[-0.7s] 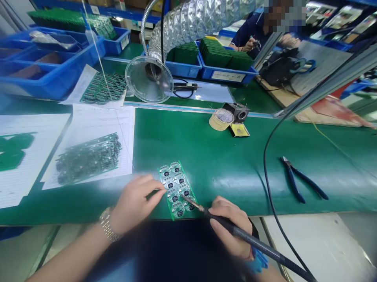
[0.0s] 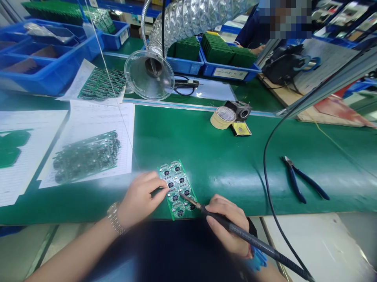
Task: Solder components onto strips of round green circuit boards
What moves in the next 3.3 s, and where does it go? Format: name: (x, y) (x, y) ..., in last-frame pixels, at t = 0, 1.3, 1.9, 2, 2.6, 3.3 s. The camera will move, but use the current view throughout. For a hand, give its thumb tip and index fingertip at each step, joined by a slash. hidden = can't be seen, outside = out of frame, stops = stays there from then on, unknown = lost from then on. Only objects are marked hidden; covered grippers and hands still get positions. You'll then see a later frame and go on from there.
black soldering iron: (239, 231) (240, 231) (254, 231) (257, 234) (254, 243) (252, 241)
thin solder wire: (129, 141) (135, 143) (129, 140) (126, 141) (135, 145) (139, 144)
left hand: (166, 187)/(166, 191) (172, 191)/(171, 195) (167, 217)/(170, 223) (174, 230)/(174, 237) (172, 206)/(173, 212) (174, 207)/(174, 212)
right hand: (211, 217)/(207, 213) (214, 219)/(207, 216) (226, 218)/(224, 214) (229, 223)/(226, 218) (226, 233)/(221, 230) (224, 232)/(219, 228)

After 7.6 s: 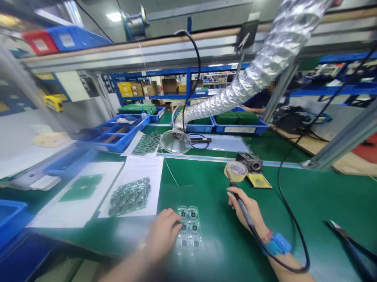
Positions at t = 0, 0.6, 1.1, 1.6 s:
black soldering iron: (243, 208) (241, 202) (236, 194) (239, 197)
strip of round green circuit boards: (188, 227) (182, 221) (171, 206) (147, 165)
left hand: (179, 224)/(181, 226) (173, 215)/(177, 217) (161, 200)/(163, 191) (138, 163)/(138, 162)

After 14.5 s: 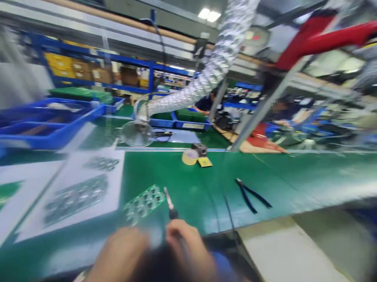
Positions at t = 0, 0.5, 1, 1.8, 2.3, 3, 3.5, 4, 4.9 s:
black soldering iron: (177, 227) (161, 210) (204, 224) (217, 224) (212, 222) stops
strip of round green circuit boards: (143, 204) (152, 205) (160, 205) stops
right hand: (171, 237)/(165, 232) (158, 221)/(155, 210) (192, 219)/(188, 217) (202, 217)/(197, 213) (197, 217)/(190, 213) stops

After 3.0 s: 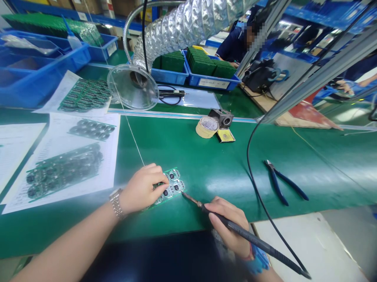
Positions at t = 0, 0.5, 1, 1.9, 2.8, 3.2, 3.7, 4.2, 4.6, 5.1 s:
black soldering iron: (239, 230) (238, 229) (237, 226) (236, 225) (228, 231) (226, 230) (226, 230) (224, 229) (223, 227) (227, 228)
thin solder wire: (135, 139) (136, 140) (135, 141) (137, 141) (106, 151) (107, 151) (108, 151) (106, 153) (107, 153) (93, 154)
left hand: (167, 183)/(168, 188) (168, 184)/(169, 188) (167, 186)/(167, 190) (170, 187)/(170, 191) (151, 196)/(153, 200) (152, 195)/(154, 200) (154, 195)/(156, 199) (152, 195)/(154, 200) (154, 196)/(155, 201) (142, 188)/(145, 190)
right hand: (213, 214)/(204, 210) (213, 213)/(204, 209) (212, 213)/(205, 208) (211, 212)/(203, 208) (203, 218)/(196, 214) (201, 217)/(193, 214) (201, 218)/(193, 214) (202, 217)/(193, 214) (199, 218)/(191, 213) (203, 217)/(197, 212)

